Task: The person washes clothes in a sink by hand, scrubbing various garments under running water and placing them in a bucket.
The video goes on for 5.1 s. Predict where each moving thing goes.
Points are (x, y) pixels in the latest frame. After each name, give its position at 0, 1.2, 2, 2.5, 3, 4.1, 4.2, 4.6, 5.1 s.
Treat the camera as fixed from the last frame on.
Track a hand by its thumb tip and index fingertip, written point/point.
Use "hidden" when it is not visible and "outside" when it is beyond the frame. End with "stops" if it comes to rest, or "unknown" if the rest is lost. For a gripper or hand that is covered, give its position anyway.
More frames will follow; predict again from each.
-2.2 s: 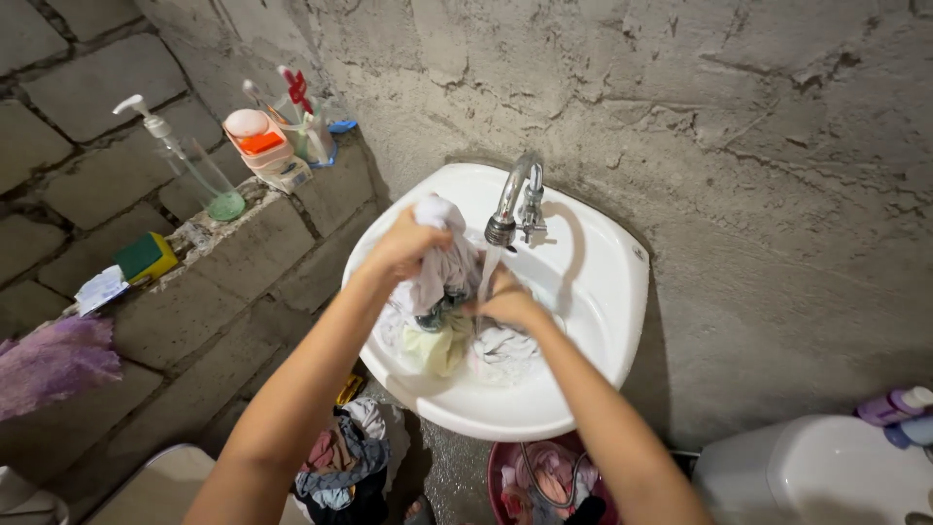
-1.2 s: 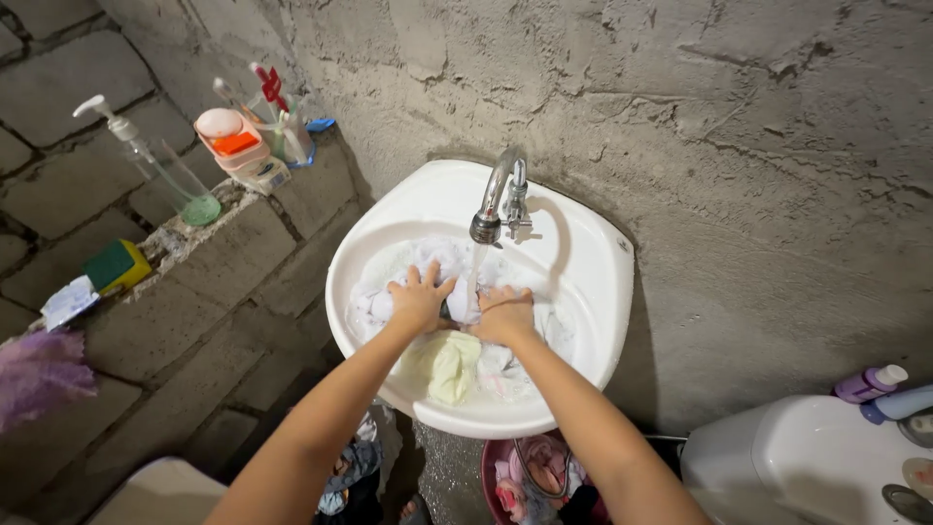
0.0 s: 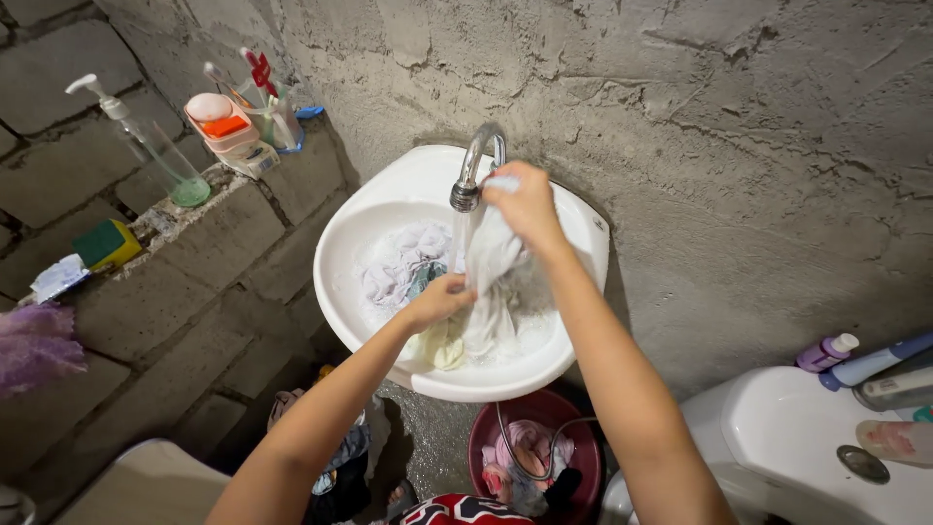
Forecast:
white garment with light blue trim: hidden hidden (501, 289) (498, 274) (500, 246) (455, 309) (451, 311) (432, 293) (456, 311)
white garment with pink marks: (496, 270) (483, 330) (484, 348) stops
left hand: (476, 295)/(483, 291) (450, 320)/(452, 300) (456, 333)/(443, 321) (458, 287)/(452, 266) (478, 253)/(480, 230) (423, 247)/(417, 258) (418, 249)/(404, 261) (378, 253)/(387, 238) (453, 248)/(460, 255)
right hand: (489, 199)/(490, 183) (494, 286)/(487, 277) (498, 243)/(510, 229) (500, 244)/(501, 242) (550, 185)/(522, 181) (480, 288)/(478, 278) (492, 300)/(496, 292) (481, 293)/(478, 280) (454, 228)/(456, 241)

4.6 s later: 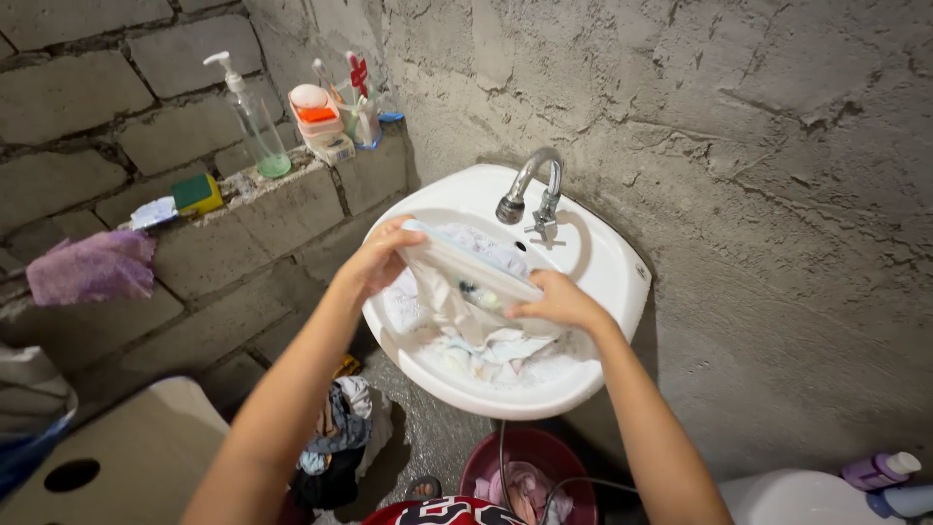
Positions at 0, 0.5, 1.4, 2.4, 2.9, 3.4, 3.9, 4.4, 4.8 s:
white garment with light blue trim: (466, 292) (484, 317) (523, 273) (499, 283) (518, 282) (472, 317) (492, 317) (483, 315) (483, 278)
left hand: (427, 241)/(437, 231) (494, 258)/(498, 266) (463, 301)/(470, 299) (463, 229)/(467, 235) (489, 284)/(493, 285) (494, 238)/(502, 253) (502, 273)/(504, 286) (468, 315)/(478, 297) (484, 267)/(481, 271)
right hand: (512, 303)/(512, 291) (499, 238)/(499, 251) (611, 223)/(589, 210) (545, 239)/(541, 260) (549, 238)/(540, 220) (465, 262)/(471, 259) (505, 281)/(514, 284) (494, 325)/(500, 305) (508, 289)/(519, 271)

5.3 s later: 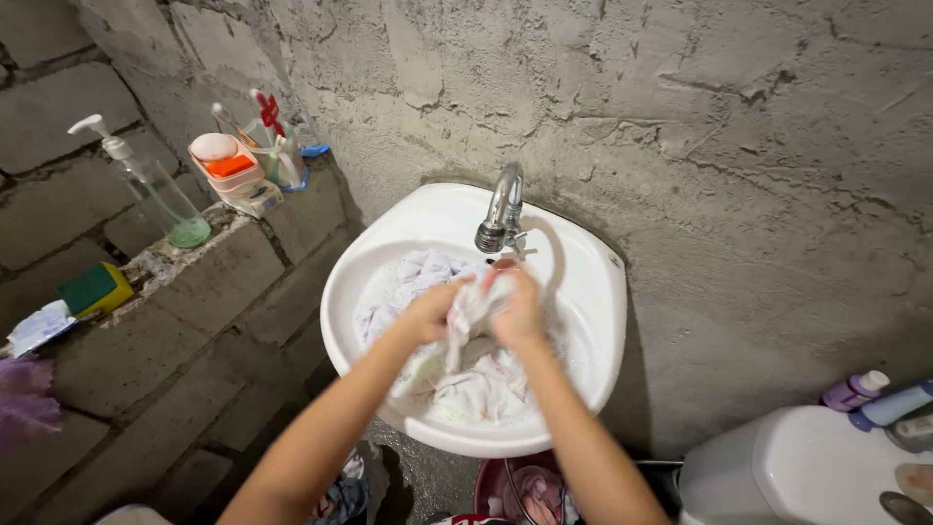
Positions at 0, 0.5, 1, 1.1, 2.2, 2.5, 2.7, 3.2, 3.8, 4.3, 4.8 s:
white garment with light blue trim: (472, 314) (480, 333) (451, 313) (453, 305) (449, 310) (466, 301) (439, 280) (422, 287) (464, 304) (446, 308) (473, 284)
left hand: (471, 280)/(488, 287) (476, 280)/(492, 289) (452, 299)/(460, 305) (438, 281)/(450, 280) (427, 258)/(417, 269) (447, 270)/(448, 280) (403, 190)/(410, 196) (361, 262)/(370, 254) (460, 274)/(465, 277) (442, 259)/(451, 270) (427, 296)/(432, 293)
right hand: (505, 271)/(492, 268) (445, 285)/(449, 298) (480, 269)/(467, 282) (484, 265)/(472, 276) (467, 275)/(452, 265) (480, 256)/(475, 245) (467, 291)/(467, 281) (484, 304)/(492, 295) (439, 271)/(450, 278) (475, 268)/(480, 258) (546, 249)/(520, 244)

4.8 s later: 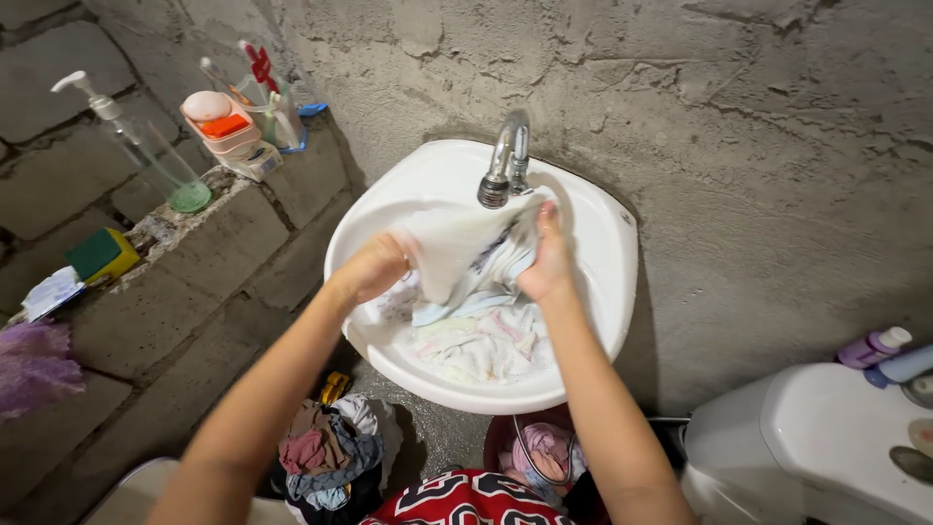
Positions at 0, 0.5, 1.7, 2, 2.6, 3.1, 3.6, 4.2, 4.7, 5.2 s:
white garment with light blue trim: (474, 251) (445, 294) (456, 274) (464, 282) (480, 261) (454, 268) (466, 279) (460, 280) (476, 286) (463, 298)
left hand: (427, 264)/(432, 262) (439, 251)/(444, 255) (447, 223)/(470, 226) (459, 241)/(474, 247) (425, 281)/(419, 261) (437, 232)/(435, 223) (451, 259)/(464, 239) (450, 241)/(462, 251) (483, 260)/(484, 262) (468, 254)/(482, 262)
right hand: (549, 213)/(522, 208) (425, 235)/(433, 237) (499, 230)/(488, 214) (445, 254)/(449, 248) (529, 197)/(544, 199) (479, 252)/(471, 265) (480, 234)/(478, 249) (453, 257)/(454, 245) (430, 260)/(433, 255) (454, 240)/(455, 246)

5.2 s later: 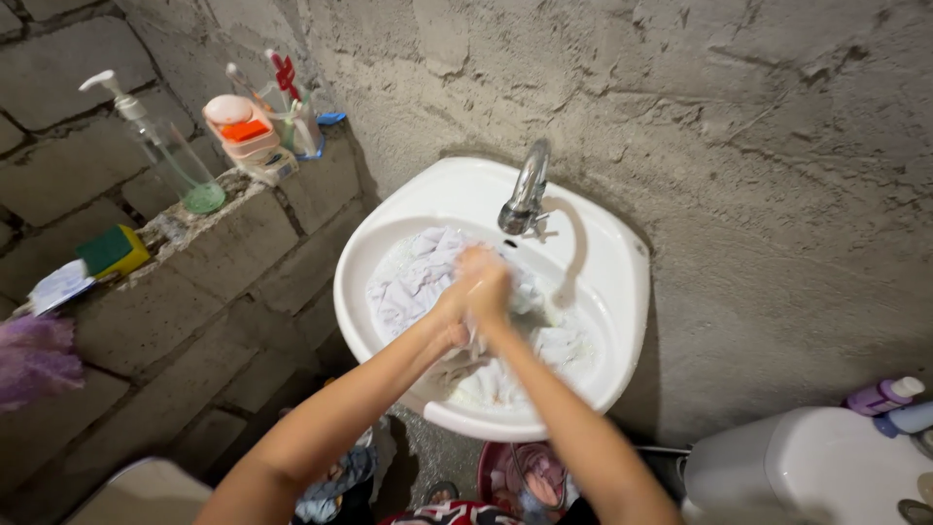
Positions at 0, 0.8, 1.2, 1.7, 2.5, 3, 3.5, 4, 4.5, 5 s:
white garment with light blue trim: (478, 314) (483, 304) (479, 304) (471, 286) (502, 266) (436, 289) (425, 288) stops
white garment with yellow trim: (473, 370) (473, 370) (473, 370) (473, 370) (473, 370) (473, 370) (596, 242) (509, 338) (508, 303) (593, 245)
left hand: (485, 268)/(499, 277) (478, 255)/(487, 263) (480, 265)/(488, 269) (481, 319)/(466, 269) (504, 308)/(490, 264) (422, 292)/(420, 245) (542, 289)/(543, 288) (519, 267)/(531, 270) (497, 258)/(498, 272) (528, 314)/(530, 298)
right hand: (473, 254)/(472, 260) (448, 277)/(452, 259) (434, 279)/(442, 264) (505, 286)/(508, 261) (523, 234)/(522, 201) (531, 316)/(541, 311) (631, 132)/(618, 145) (500, 261)/(500, 276) (506, 251)/(521, 250) (644, 196)/(623, 185)

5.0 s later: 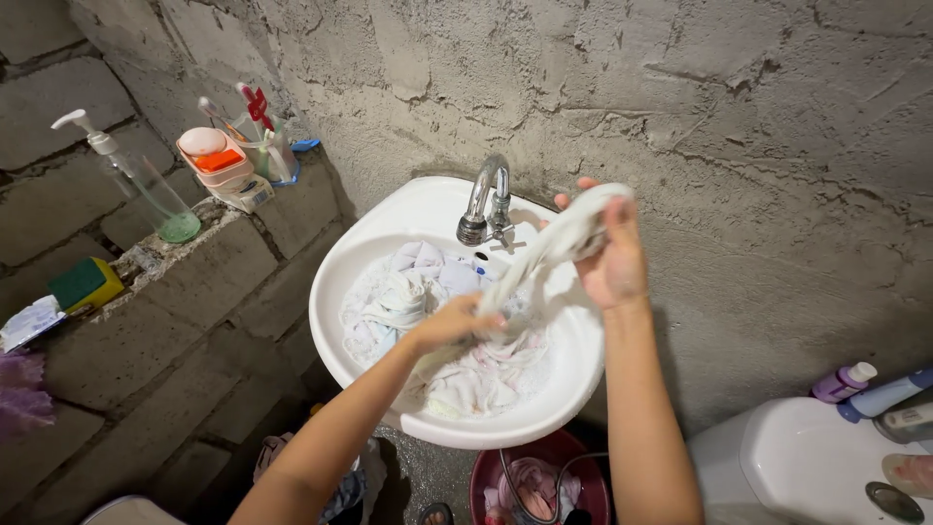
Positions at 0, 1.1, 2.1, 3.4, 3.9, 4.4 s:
white garment with yellow trim: (547, 255) (480, 320) (462, 292) (482, 313) (497, 286) (465, 282)
left hand: (504, 328)/(506, 312) (452, 316)/(450, 310) (419, 265)/(427, 260) (474, 269)/(495, 278) (453, 287)/(454, 289) (418, 267)/(428, 261)
right hand: (600, 208)/(582, 199) (496, 283)/(507, 272) (533, 246)/(542, 228) (524, 239)/(517, 236) (571, 242)/(546, 224) (552, 245)/(530, 239)

